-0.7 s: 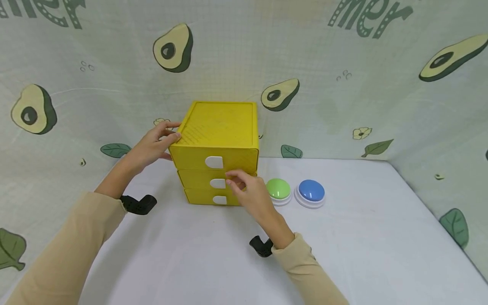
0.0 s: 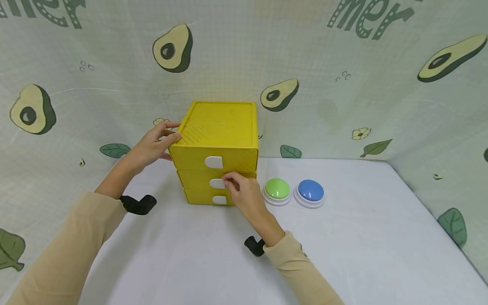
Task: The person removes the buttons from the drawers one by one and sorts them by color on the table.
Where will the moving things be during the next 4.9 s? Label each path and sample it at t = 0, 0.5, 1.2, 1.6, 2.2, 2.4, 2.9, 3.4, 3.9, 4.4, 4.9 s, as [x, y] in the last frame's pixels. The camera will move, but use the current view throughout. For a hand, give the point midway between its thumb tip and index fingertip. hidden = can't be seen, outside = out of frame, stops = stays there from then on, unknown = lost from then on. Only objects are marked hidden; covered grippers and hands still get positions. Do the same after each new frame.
yellow drawer with white handle: [217, 180] [217, 180] [215, 181] [215, 183] [215, 190] [215, 191] [213, 195] [212, 200] [212, 204] [211, 207] [211, 212]
right hand: [222, 183] [223, 183] [223, 184] [223, 186] [221, 195] [221, 197] [220, 205] [219, 211] [219, 217] [218, 220] [217, 226]

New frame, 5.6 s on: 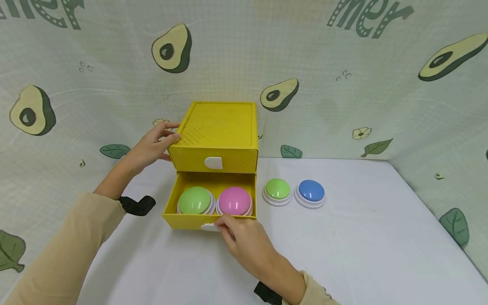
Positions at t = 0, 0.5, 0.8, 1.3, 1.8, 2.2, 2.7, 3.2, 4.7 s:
pink button with white base: [234, 202] [234, 202] [234, 202] [233, 203] [233, 203] [233, 202] [234, 194] [251, 184] [340, 183]
right hand: [218, 231] [220, 230] [234, 211] [230, 206] [229, 210] [229, 208] [229, 199] [251, 188] [341, 178]

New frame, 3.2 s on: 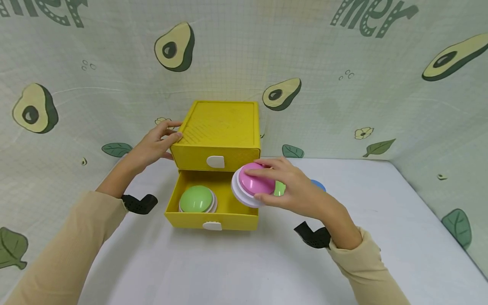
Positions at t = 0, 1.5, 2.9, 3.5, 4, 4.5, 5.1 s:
pink button with white base: [254, 183] [342, 183] [345, 193] stops
right hand: [254, 187] [344, 178] [346, 189] [346, 191] [346, 191] [346, 190] [343, 183]

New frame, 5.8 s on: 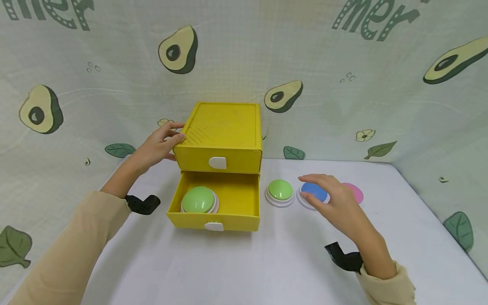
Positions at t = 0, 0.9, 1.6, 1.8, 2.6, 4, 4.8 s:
green button with white base: [200, 202] [200, 202] [199, 201] [199, 202] [201, 202] [256, 190] [286, 199]
right hand: [304, 189] [223, 201] [196, 204] [195, 206] [195, 205] [254, 191] [288, 200]

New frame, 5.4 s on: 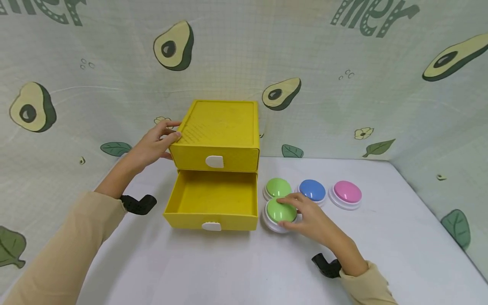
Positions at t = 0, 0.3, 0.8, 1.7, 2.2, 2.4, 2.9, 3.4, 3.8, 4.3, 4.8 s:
yellow drawer with white handle: [213, 207] [213, 207] [213, 207] [213, 207] [213, 207] [213, 207] [212, 207] [212, 205] [213, 200] [214, 192] [215, 188]
right hand: [281, 216] [279, 219] [280, 221] [273, 217] [235, 237] [222, 234] [216, 230] [216, 226] [218, 216] [219, 203] [220, 196]

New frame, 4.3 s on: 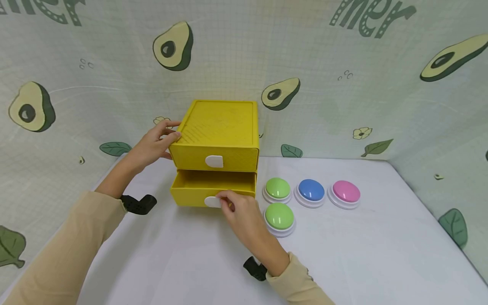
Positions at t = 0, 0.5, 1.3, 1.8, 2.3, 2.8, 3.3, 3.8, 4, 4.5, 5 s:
yellow drawer with white handle: [214, 191] [215, 188] [216, 184] [216, 180] stops
right hand: [218, 202] [220, 196] [221, 188] [222, 183] [222, 181] [221, 182] [226, 197] [222, 200] stops

